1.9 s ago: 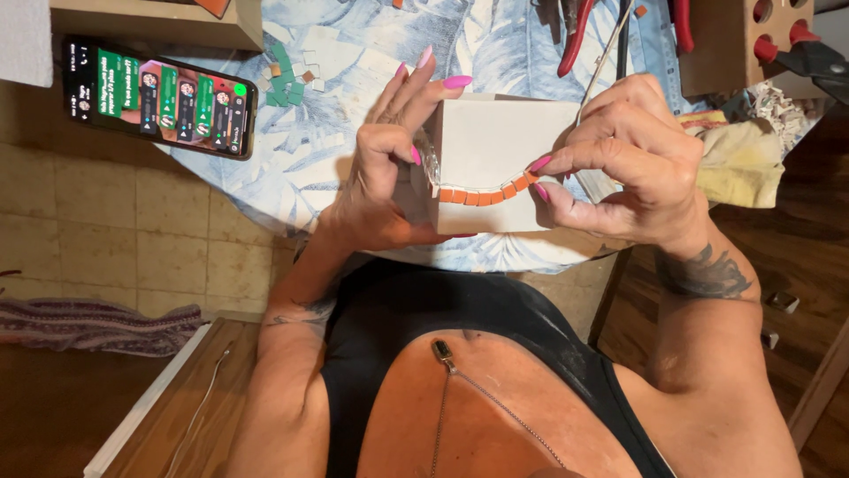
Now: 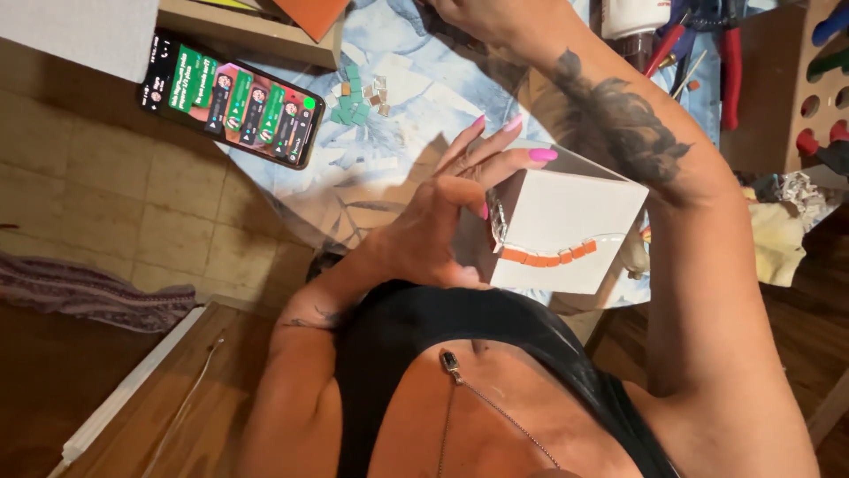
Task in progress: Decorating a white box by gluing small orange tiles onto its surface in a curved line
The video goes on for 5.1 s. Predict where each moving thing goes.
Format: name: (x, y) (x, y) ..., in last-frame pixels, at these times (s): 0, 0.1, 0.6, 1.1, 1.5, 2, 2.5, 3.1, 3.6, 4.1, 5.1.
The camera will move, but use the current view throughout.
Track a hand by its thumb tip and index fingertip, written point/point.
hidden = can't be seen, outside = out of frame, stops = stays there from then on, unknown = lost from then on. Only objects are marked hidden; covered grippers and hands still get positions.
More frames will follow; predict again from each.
white box: (560, 223) (562, 224) (569, 232) (559, 225) (561, 226) (560, 228) (559, 227) (559, 226) (558, 227) (556, 226) (563, 245)
small orange tile: (589, 247) (591, 248) (598, 250) (591, 242) (594, 245) (591, 248) (589, 248) (590, 246) (590, 246) (588, 246) (591, 266)
small orange tile: hidden hidden hidden hidden (602, 241) (601, 242) (598, 242) (598, 240) (599, 241) (599, 241) (604, 263)
left hand: (519, 287)/(477, 216) (514, 300)/(477, 215) (503, 288)/(480, 219) (516, 270)/(476, 212) (525, 279)/(475, 214) (521, 283)/(474, 217) (516, 284)/(473, 217) (519, 285)/(473, 217) (518, 281)/(471, 216) (514, 282)/(471, 217) (519, 307)/(482, 234)

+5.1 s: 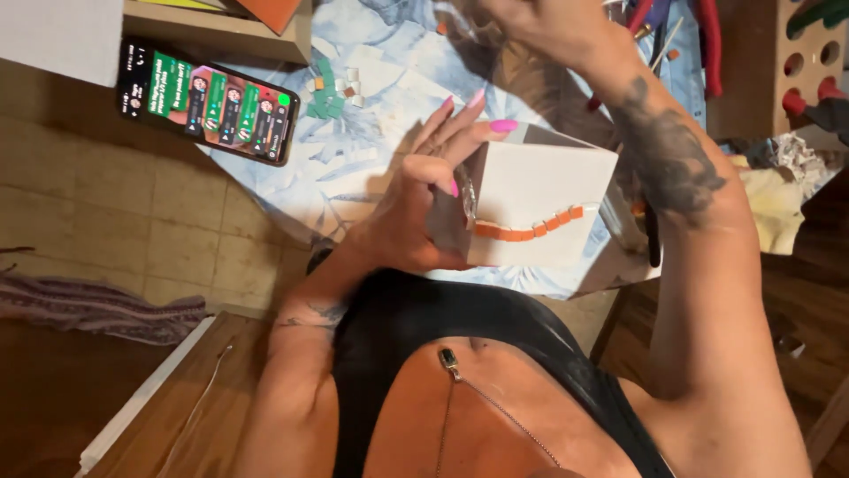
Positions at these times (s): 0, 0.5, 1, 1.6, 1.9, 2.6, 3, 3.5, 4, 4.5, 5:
white box: (535, 199) (534, 206) (539, 195) (534, 197) (536, 196) (540, 187) (538, 187) (540, 188) (542, 186) (542, 183) (536, 179)
small orange tile: (564, 218) (562, 224) (567, 211) (562, 216) (563, 214) (569, 205) stops
small orange tile: (576, 212) (573, 219) (579, 207) (574, 210) (575, 209) (582, 199) stops
small orange tile: hidden hidden hidden (667, 148) (655, 164) (596, 197) (594, 196) (591, 197) (591, 196) stops
left hand: (496, 266)/(452, 194) (493, 268)/(444, 199) (469, 266)/(455, 188) (464, 262)/(454, 190) (461, 265)/(457, 188) (493, 257)/(451, 182) (500, 260)/(451, 179) (492, 242)/(454, 183) (494, 244)/(454, 180) (493, 240)/(451, 177) (497, 223)/(449, 172)

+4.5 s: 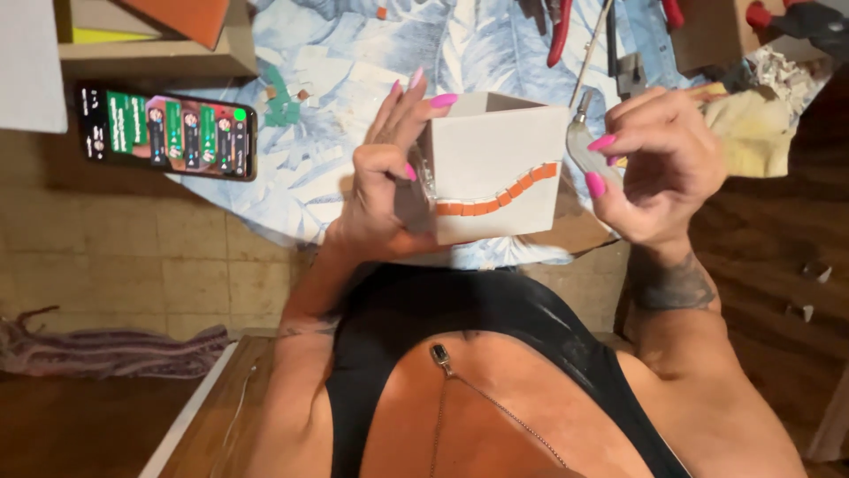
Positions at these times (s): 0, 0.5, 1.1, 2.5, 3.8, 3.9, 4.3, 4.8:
white box: (494, 167) (490, 164) (487, 164) (488, 168) (488, 200) stops
left hand: (455, 233)/(403, 179) (459, 215)/(401, 173) (454, 224)/(398, 172) (436, 235)/(402, 184) (461, 254)/(409, 203) (454, 264)/(407, 204) (458, 264)/(407, 208) (465, 260)/(410, 208)
right hand: (591, 165)/(602, 144) (588, 169)/(559, 166) (585, 168)/(553, 168) (555, 165)/(561, 155) (510, 224)/(516, 211) (506, 226)/(512, 212) (509, 224)/(506, 219) (507, 232)/(513, 208)

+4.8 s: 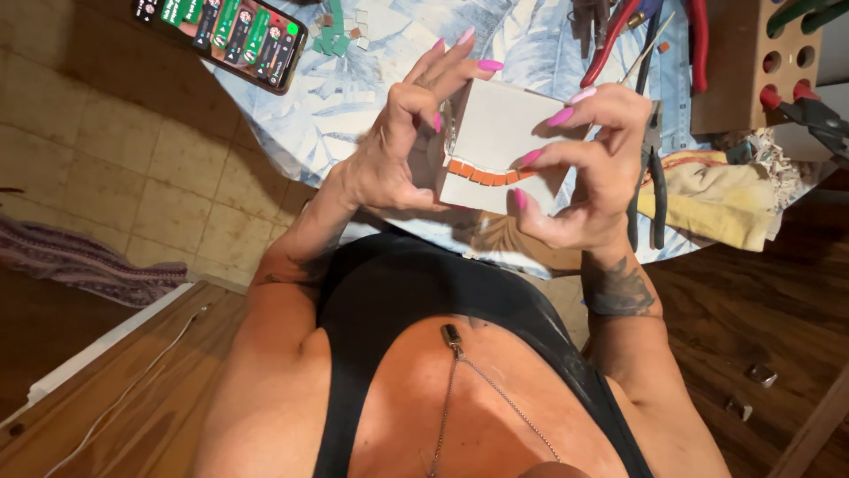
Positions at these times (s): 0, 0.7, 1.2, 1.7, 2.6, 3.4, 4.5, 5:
right hand: (516, 182)/(529, 157) (529, 172)/(531, 159) (528, 174)/(532, 158) (528, 174)/(530, 158) (539, 170)/(546, 154) (543, 167)/(545, 154) (548, 174)/(556, 151) (551, 169)/(557, 153)

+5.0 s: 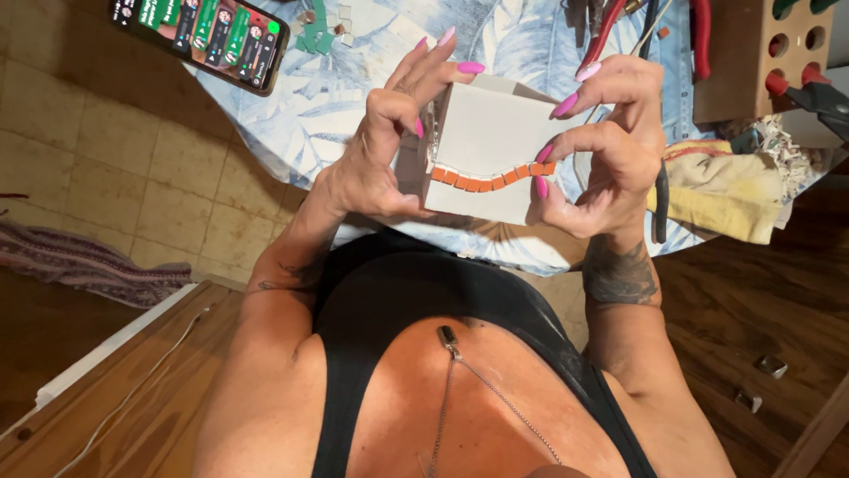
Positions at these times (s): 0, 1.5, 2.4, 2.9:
left hand: (445, 205)/(414, 132) (452, 208)/(413, 134) (458, 190)/(415, 137) (465, 200)/(413, 137)
right hand: (538, 171)/(545, 154) (539, 174)/(550, 154) (555, 177)/(562, 160) (616, 176)/(630, 133)

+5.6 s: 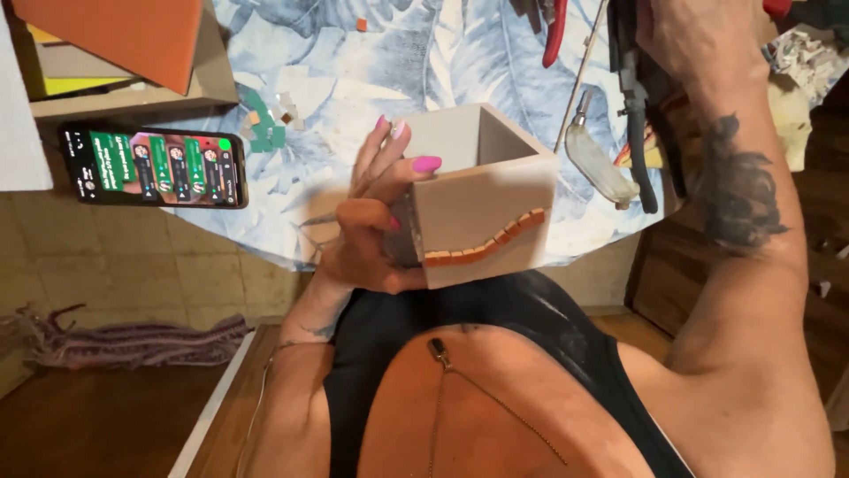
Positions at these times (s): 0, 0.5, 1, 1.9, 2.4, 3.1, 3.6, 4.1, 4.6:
white box: (480, 202) (474, 202) (472, 202) (473, 202) (472, 202) (477, 204) (481, 205) (483, 213) (483, 220)
small orange tile: (513, 230) (507, 220) (505, 218) (505, 220) (505, 220) (509, 220) (508, 213) (511, 223) (511, 232)
small orange tile: (537, 218) (532, 208) (530, 207) (529, 208) (529, 208) (532, 209) (534, 201) (536, 212) (536, 221)
small orange tile: hidden (614, 125) (551, 213) (548, 217) (547, 217) (545, 207) (546, 199) (548, 211) (547, 220)
left hand: (438, 271)/(387, 230) (428, 287)/(378, 224) (431, 275)/(375, 220) (440, 267)/(378, 221) (436, 272)/(382, 222) (448, 259)/(384, 221) (444, 258)/(387, 221) (450, 271)/(388, 226) (450, 281)/(383, 234)

